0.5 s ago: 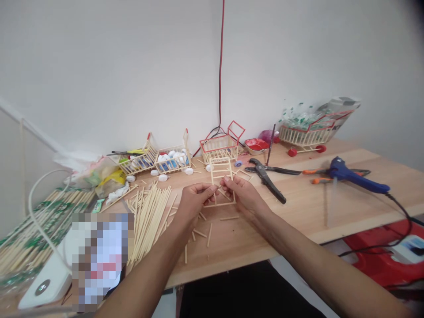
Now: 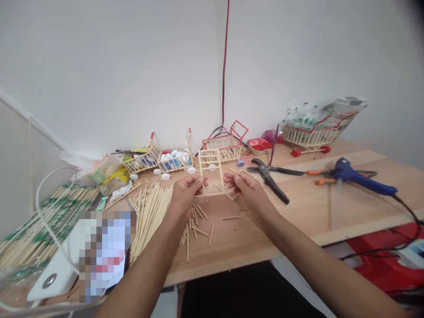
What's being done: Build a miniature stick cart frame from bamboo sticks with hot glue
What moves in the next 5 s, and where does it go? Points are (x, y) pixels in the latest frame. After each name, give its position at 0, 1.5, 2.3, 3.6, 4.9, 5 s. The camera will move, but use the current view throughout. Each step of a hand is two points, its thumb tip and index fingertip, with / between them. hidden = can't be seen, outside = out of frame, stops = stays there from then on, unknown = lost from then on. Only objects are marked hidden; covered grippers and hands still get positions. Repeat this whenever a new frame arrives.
short bamboo stick: (232, 218) (215, 181) (218, 180) (216, 179) (217, 178) (213, 184)
left hand: (208, 177)/(207, 180) (214, 182)/(213, 187) (211, 179)/(210, 187) (210, 179)/(209, 186) (207, 179)/(207, 187) (205, 179)/(205, 186)
right hand: (233, 175)/(226, 176) (217, 180)/(219, 185) (233, 166)/(227, 175) (223, 177)/(226, 177) (222, 183)/(218, 182) (219, 189)/(216, 191)

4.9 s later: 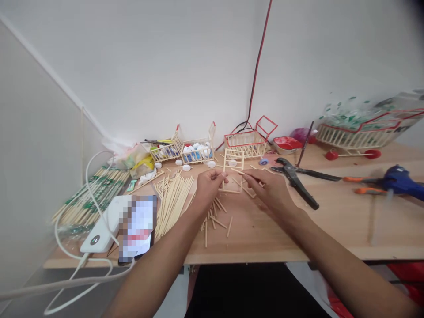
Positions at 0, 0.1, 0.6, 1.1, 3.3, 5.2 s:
ladder-shaped bamboo stick frame: (233, 170) (231, 169) (222, 162) (222, 162) (240, 182) (242, 192)
blue hot glue gun: (404, 182) (404, 182) (404, 182) (404, 182) outside (296, 151)
short bamboo stick: (239, 172) (234, 178) (230, 203) (227, 204) (227, 204) hidden
left hand: (229, 173)/(228, 180) (226, 172)/(226, 179) (217, 165)/(217, 170) (219, 164)/(218, 170) (238, 181)/(235, 187) (226, 209)/(227, 215)
right hand: (244, 177)/(239, 177) (241, 183)/(237, 185) (237, 204)/(247, 210) (237, 203)/(247, 209) (394, 152)/(402, 154) (272, 157)/(266, 158)

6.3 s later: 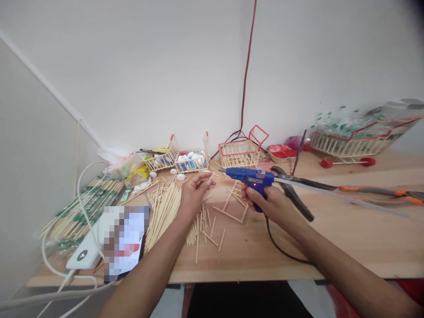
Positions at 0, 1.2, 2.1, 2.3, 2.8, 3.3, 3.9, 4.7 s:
right hand: (245, 187)/(245, 198) (245, 190)/(253, 205) (245, 190)/(254, 204) (245, 190)/(254, 204) (246, 189)/(254, 204) (245, 190)/(254, 203) (245, 189)/(254, 202) (250, 184)/(250, 188)

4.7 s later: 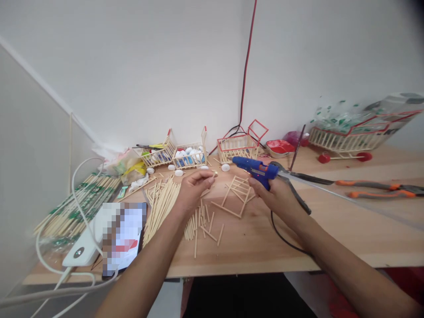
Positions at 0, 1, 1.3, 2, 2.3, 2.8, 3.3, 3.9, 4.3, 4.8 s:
ladder-shaped bamboo stick frame: (236, 197) (236, 197) (236, 197) (236, 197) (236, 197) (236, 197) (238, 196) (234, 185) (234, 180) (235, 179)
blue hot glue gun: (257, 170) hidden hidden (396, 188) stops
short bamboo stick: (212, 176) (219, 176) (221, 179) (225, 180) (227, 176) (244, 171) (241, 176) (239, 175) (234, 179) (234, 180)
left hand: (217, 180)/(216, 177) (222, 181)/(217, 179) (225, 183)/(224, 183) (228, 184)/(227, 183) (229, 180)/(228, 180) (228, 185)/(229, 182) (225, 194)/(226, 197) (225, 184)/(224, 187) stops

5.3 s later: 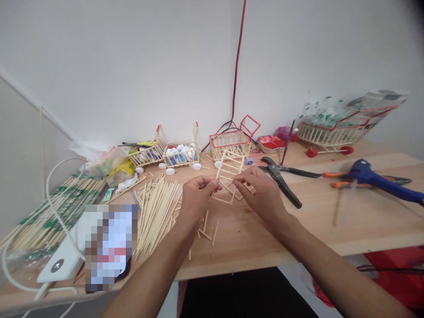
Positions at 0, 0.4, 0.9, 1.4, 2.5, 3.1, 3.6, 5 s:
right hand: (237, 181)/(232, 181) (236, 181)/(232, 182) (236, 181)/(232, 182) (236, 181)/(233, 182) (235, 181)/(234, 184) (235, 181)/(234, 185) (234, 181)/(233, 182) (242, 174)/(248, 174)

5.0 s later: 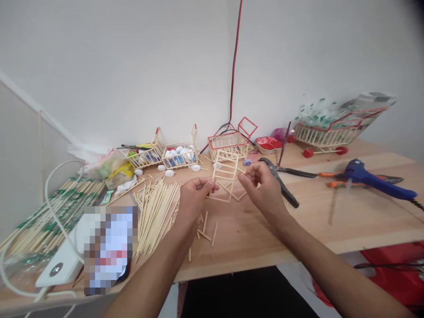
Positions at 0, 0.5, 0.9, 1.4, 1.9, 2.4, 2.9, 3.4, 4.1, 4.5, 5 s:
ladder-shaped bamboo stick frame: (224, 176) (223, 176) (225, 177) (226, 176) (227, 175) (229, 173) (230, 171) (233, 169) (228, 173) (225, 176) (224, 175)
short bamboo stick: (224, 178) (223, 178) (224, 179) (225, 179) (227, 178) (228, 176) (229, 173) (233, 171) (228, 174) (225, 177) (223, 177)
left hand: (218, 180)/(215, 184) (218, 179)/(214, 183) (220, 180)/(216, 184) (220, 181)/(217, 185) (219, 180)/(219, 184) (206, 174)/(209, 181) (206, 174)/(206, 190) (203, 167)/(221, 177) (225, 183)/(223, 179) (224, 184)/(223, 182) (223, 183)/(221, 182)
right hand: (240, 175)/(246, 175) (234, 177)/(233, 186) (232, 178)/(232, 186) (233, 178)/(232, 187) (234, 177)/(235, 186) (236, 175)/(238, 185) (238, 174)/(239, 183) (239, 173)/(242, 182) (235, 176)/(237, 183) (231, 179)/(234, 185) (231, 178)/(233, 185)

